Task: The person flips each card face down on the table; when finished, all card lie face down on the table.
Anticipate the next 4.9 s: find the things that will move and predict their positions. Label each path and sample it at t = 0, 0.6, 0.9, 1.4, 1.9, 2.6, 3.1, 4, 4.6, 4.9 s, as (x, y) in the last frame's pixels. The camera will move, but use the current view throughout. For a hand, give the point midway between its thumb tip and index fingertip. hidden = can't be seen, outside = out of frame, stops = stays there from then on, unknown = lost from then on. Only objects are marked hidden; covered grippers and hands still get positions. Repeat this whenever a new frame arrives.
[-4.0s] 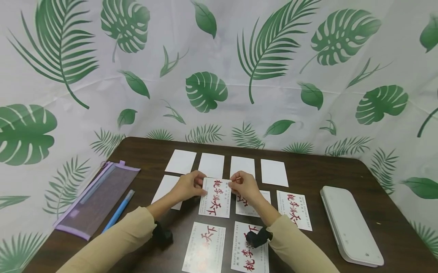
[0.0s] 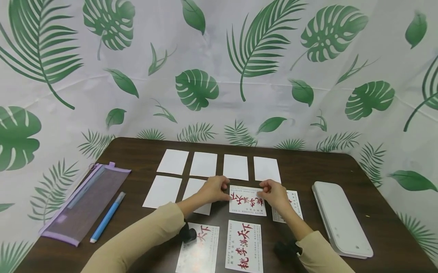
white card with red calligraphy: (247, 201) (248, 201) (247, 202) (246, 198) (239, 187) (232, 175) (236, 178) (237, 197) stops
left hand: (232, 191) (234, 193) (235, 193) (234, 187) (227, 175) (231, 165) (222, 177) (222, 197) (238, 191) (262, 193)
right hand: (261, 189) (263, 192) (263, 192) (263, 186) (254, 179) (243, 178) (254, 180) (255, 198) (273, 190) (293, 194)

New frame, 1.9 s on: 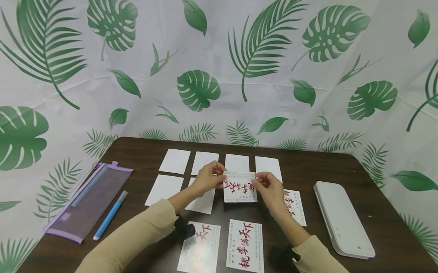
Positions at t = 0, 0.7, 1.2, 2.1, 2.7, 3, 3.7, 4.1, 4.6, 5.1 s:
white card with red calligraphy: (240, 187) (233, 174) (237, 178) (238, 196) stops
white card with red calligraphy: (290, 207) (290, 207) (290, 207) (290, 207) (290, 207) (290, 207) (289, 205) (289, 205) (287, 200) (279, 200)
left hand: (228, 174) (232, 164) (223, 176) (224, 196) (239, 190) (263, 193) (277, 196) (277, 196) (274, 190) (267, 182)
right hand: (255, 179) (244, 177) (255, 179) (256, 197) (274, 189) (294, 193) (300, 195) (301, 191) (302, 184) (293, 184)

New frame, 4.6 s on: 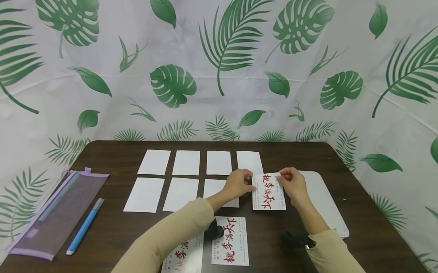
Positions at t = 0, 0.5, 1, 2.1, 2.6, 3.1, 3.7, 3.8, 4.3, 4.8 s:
white card with red calligraphy: (268, 191) (260, 192) (254, 182) (253, 176) (257, 189) (260, 195) stops
left hand: (256, 183) (248, 175) (243, 167) (242, 175) (245, 187) (247, 196) (246, 189) (242, 187) (197, 211) (179, 226)
right hand: (281, 175) (273, 175) (255, 180) (269, 177) (271, 188) (273, 194) (272, 191) (265, 188) (211, 211) (201, 227)

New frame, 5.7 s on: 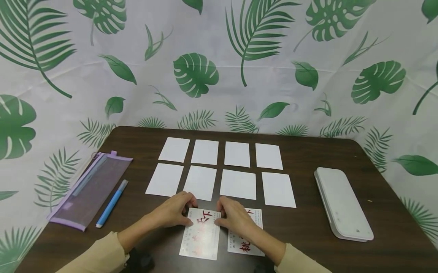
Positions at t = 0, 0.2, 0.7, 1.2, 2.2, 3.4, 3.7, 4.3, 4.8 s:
white card with red calligraphy: (201, 233) (201, 233) (208, 202) (216, 190) (215, 184) (198, 222) (197, 224) stops
left hand: (196, 215) (196, 215) (200, 189) (207, 182) (203, 180) (186, 214) (186, 215) (194, 212) (234, 212)
right hand: (219, 216) (219, 214) (224, 187) (210, 202) (233, 184) (218, 222) (217, 224) (234, 210) (262, 211)

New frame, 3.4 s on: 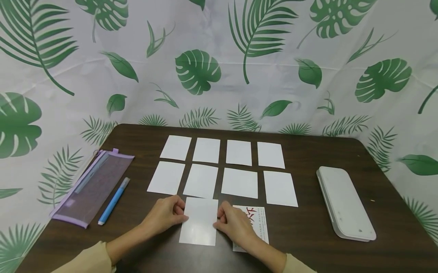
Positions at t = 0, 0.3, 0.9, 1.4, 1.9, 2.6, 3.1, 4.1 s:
white card with red calligraphy: (250, 229) (250, 229) (250, 229) (250, 229) (252, 229) (248, 218) (249, 203) (248, 190)
left hand: (187, 213) (188, 214) (195, 211) (236, 211) (238, 212) (237, 196) (237, 183) (240, 176)
right hand: (219, 220) (218, 223) (235, 209) (263, 210) (265, 212) (264, 200) (252, 197) (262, 189)

